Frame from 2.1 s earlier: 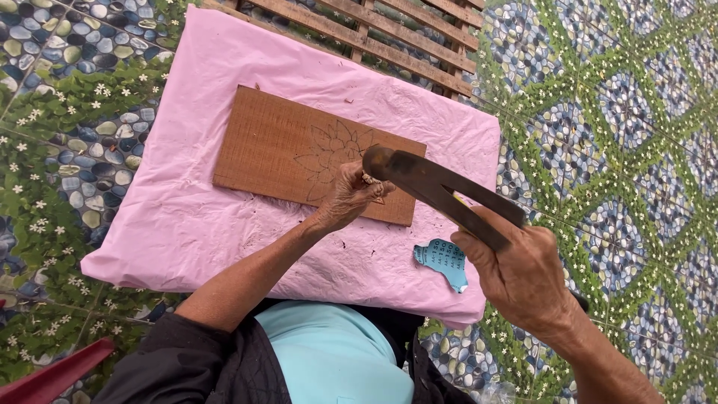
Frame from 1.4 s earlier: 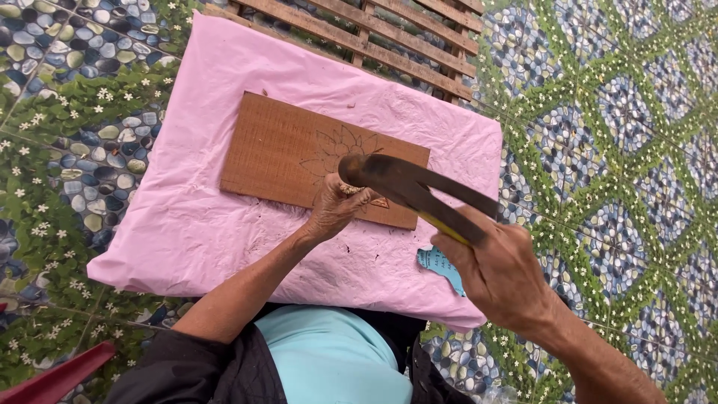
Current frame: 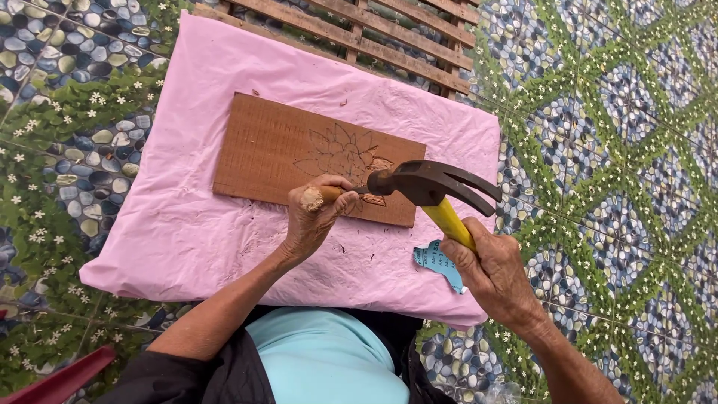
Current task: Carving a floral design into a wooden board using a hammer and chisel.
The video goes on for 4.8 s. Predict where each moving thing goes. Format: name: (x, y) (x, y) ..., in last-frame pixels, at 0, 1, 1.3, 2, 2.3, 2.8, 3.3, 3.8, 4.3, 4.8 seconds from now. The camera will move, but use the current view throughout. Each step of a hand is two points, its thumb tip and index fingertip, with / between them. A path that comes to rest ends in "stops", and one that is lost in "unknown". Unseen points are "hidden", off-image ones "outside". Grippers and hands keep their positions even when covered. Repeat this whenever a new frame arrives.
claw hammer with yellow and black handle: (451, 224) (457, 245) (451, 257) (459, 258) (457, 262) (439, 272) (409, 269) (409, 246) (408, 234) (412, 254)
wooden-handled chisel: (337, 194) (313, 203) (322, 213) (364, 257) (341, 195) (320, 230) (231, 183) (185, 180) (193, 180) (186, 173)
left hand: (364, 195)/(358, 191) (347, 202)/(351, 188) (342, 230)/(348, 193) (369, 280)/(374, 274) (382, 226)/(360, 188) (346, 240)/(339, 236) (271, 177)/(261, 169) (211, 180)/(211, 149) (224, 178)/(217, 150) (218, 169)/(218, 149)
right hand: (449, 242)/(452, 254) (449, 246)/(440, 262) (446, 252)/(436, 262) (455, 258)/(443, 259) (453, 261)/(443, 262) (431, 269)/(425, 268) (402, 267)/(397, 264) (400, 234)/(400, 220) (403, 222)/(397, 220) (406, 244)/(404, 229)

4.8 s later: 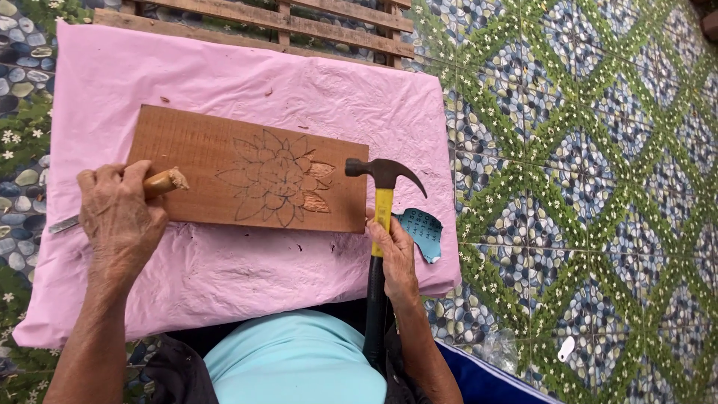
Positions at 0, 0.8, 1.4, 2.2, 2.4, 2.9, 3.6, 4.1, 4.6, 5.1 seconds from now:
claw hammer with yellow and black handle: (380, 238) (370, 256) (369, 263) (362, 270) (359, 273) (358, 274) (366, 244) (374, 190) (372, 189) (366, 191)
wooden-handled chisel: (119, 202) (112, 187) (268, 181) (283, 179) (283, 176) (288, 168) (133, 192) (96, 219) stops
wooden board with flower design: (247, 171) (243, 186) stops
left hand: (156, 191)/(150, 170) (143, 175)/(139, 151) (267, 166)/(283, 158) (273, 165)/(296, 151) (289, 172)/(286, 149) (292, 158)/(305, 137) (191, 176)/(175, 167) (161, 199)/(135, 189) (156, 196)/(126, 193) (156, 196)/(125, 191)
right hand: (371, 229)/(368, 213) (377, 249)/(370, 246) (370, 244)/(365, 248) (370, 247)/(365, 250) (372, 250)/(364, 249) (372, 248)/(364, 249) (379, 216)/(377, 221) (381, 167)/(385, 167) (374, 171)/(391, 173) (373, 176)/(386, 174)

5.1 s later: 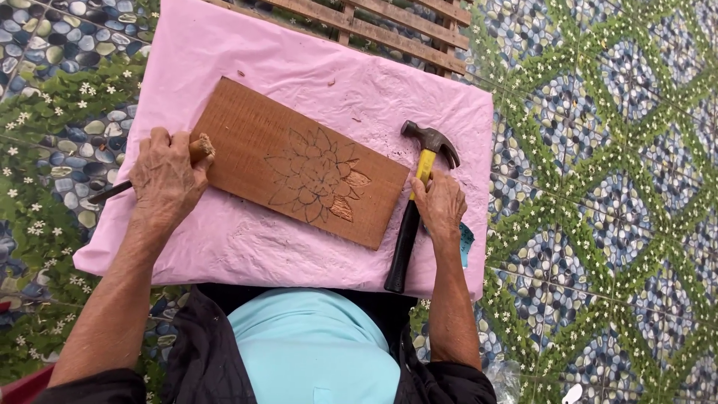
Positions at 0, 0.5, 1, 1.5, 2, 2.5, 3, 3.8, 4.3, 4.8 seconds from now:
claw hammer with yellow and black handle: (418, 192) (431, 176) stops
wooden-handled chisel: (154, 172) (154, 171) (162, 170) (164, 172) (163, 173) (148, 137) (119, 182) (255, 203) (268, 180) (279, 165)
wooden board with flower design: (293, 164) (298, 159) (300, 157) (298, 162) (305, 171) (298, 176) (315, 146) (344, 155) (364, 171) (359, 174)
left hand: (209, 162)/(184, 152) (208, 158)/(191, 140) (213, 157)/(195, 137) (213, 160)/(197, 142) (210, 168)/(194, 143) (182, 146)/(173, 111) (191, 194)/(181, 142) (286, 223)/(285, 209) (290, 206)/(299, 184) (292, 186)/(302, 174)
right hand: (413, 181)/(426, 181) (410, 187)/(423, 165) (397, 173)/(413, 151) (394, 170)/(400, 167) (403, 174)/(407, 172) (443, 203)/(458, 196) (487, 243)/(507, 240) (451, 275)/(460, 253) (409, 290)/(416, 253) (381, 299)/(394, 250)

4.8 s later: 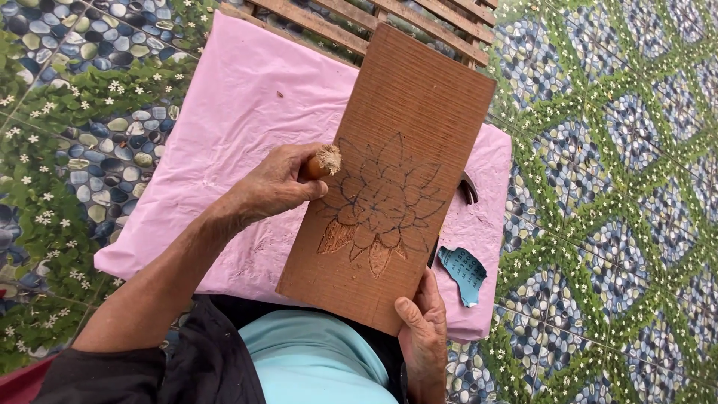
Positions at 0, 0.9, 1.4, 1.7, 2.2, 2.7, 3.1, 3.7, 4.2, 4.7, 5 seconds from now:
claw hammer with yellow and black handle: (467, 189) (467, 189) (467, 189) (467, 189) (467, 189) (467, 189) (430, 210) (419, 221) (421, 223) (410, 225) (434, 210)
wooden-handled chisel: (311, 168) (288, 181) (283, 188) (280, 194) (282, 197) (252, 203) (242, 239) (248, 238) (256, 243) (273, 226) (277, 220)
wooden board with flower design: (387, 182) (359, 197) (356, 199) (357, 195) (356, 192) (352, 189) (352, 189) (353, 191) (355, 187) (353, 191) (375, 173)
left hand: (321, 189)/(332, 179) (318, 185)/(329, 178) (314, 191)/(330, 177) (315, 196)/(312, 193) (319, 201)/(315, 192) (296, 212)/(294, 200) (293, 278)/(287, 200) (290, 276)/(287, 221) (296, 263)/(300, 222) (298, 243)/(296, 230) (307, 232)/(305, 210)
right hand: (396, 303)/(408, 258) (379, 282)/(390, 249) (373, 276)/(380, 245) (373, 278)/(380, 241) (387, 282)/(398, 250) (407, 246)/(432, 229) (407, 239)/(425, 228) (396, 246)/(406, 231) (395, 249)/(406, 233) (388, 251)/(398, 236) (396, 236)/(413, 221)

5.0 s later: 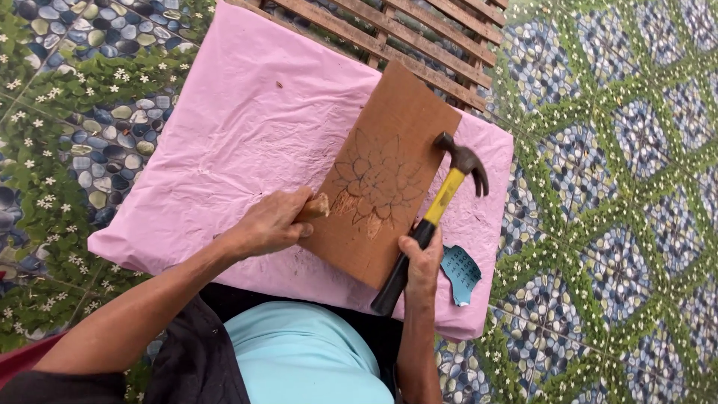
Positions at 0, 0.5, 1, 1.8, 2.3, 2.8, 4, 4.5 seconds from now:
claw hammer with yellow and black handle: (434, 213) (437, 208) (440, 214) (412, 249) (410, 248) (407, 238) (399, 239) (399, 239)
wooden-handled chisel: (280, 219) (284, 220) (282, 220) (349, 170) (405, 174) (408, 226) (396, 221) (399, 225)
wooden board with flower design: (379, 176) (386, 182) (385, 177) (400, 159) stops
left hand: (309, 232)/(308, 210) (317, 233)/(317, 221) (320, 231)/(318, 216) (374, 181)/(374, 162) (421, 185)/(432, 162) (446, 260)/(441, 245) (432, 255)/(428, 241) (434, 264)/(439, 244)
right hand: (398, 239)/(417, 225) (410, 234)/(424, 225) (406, 246)/(420, 229) (396, 270)/(395, 247) (392, 257)/(389, 242) (395, 251)/(383, 260) (388, 261)/(378, 262) (392, 258)/(380, 259)

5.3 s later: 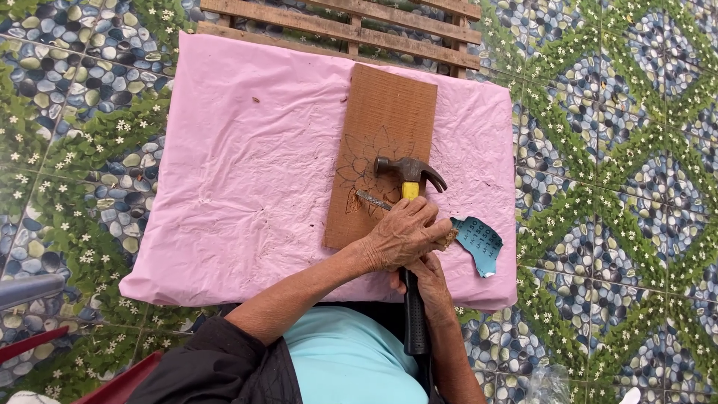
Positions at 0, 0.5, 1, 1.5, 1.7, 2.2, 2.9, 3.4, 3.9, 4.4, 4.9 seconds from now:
claw hammer with yellow and black handle: (412, 236) (412, 235) (465, 250) (493, 298) (489, 295) (476, 302) (491, 314) (505, 319) (462, 315) (478, 317) (503, 316)
wooden-handled chisel: (406, 214) (406, 216) (403, 219) (401, 218) (403, 220) (401, 220) (397, 218) (397, 217) (392, 214) stops
left hand: (448, 247)/(438, 231) (446, 256)/(439, 233) (444, 246)/(434, 228) (436, 240)/(428, 223) (436, 242)/(434, 224) (436, 239)/(430, 224) (432, 237)/(423, 224) (432, 238)/(421, 222) (429, 236)/(417, 218) stops
right hand: (408, 257)/(399, 257) (407, 254)/(400, 262) (456, 269)/(450, 247) (479, 304)/(474, 294) (479, 299)/(470, 287) (468, 309)/(464, 291) (476, 321)/(472, 309) (489, 320)/(485, 313) (452, 319)/(445, 313) (474, 319)/(463, 317) (498, 319)/(486, 314)

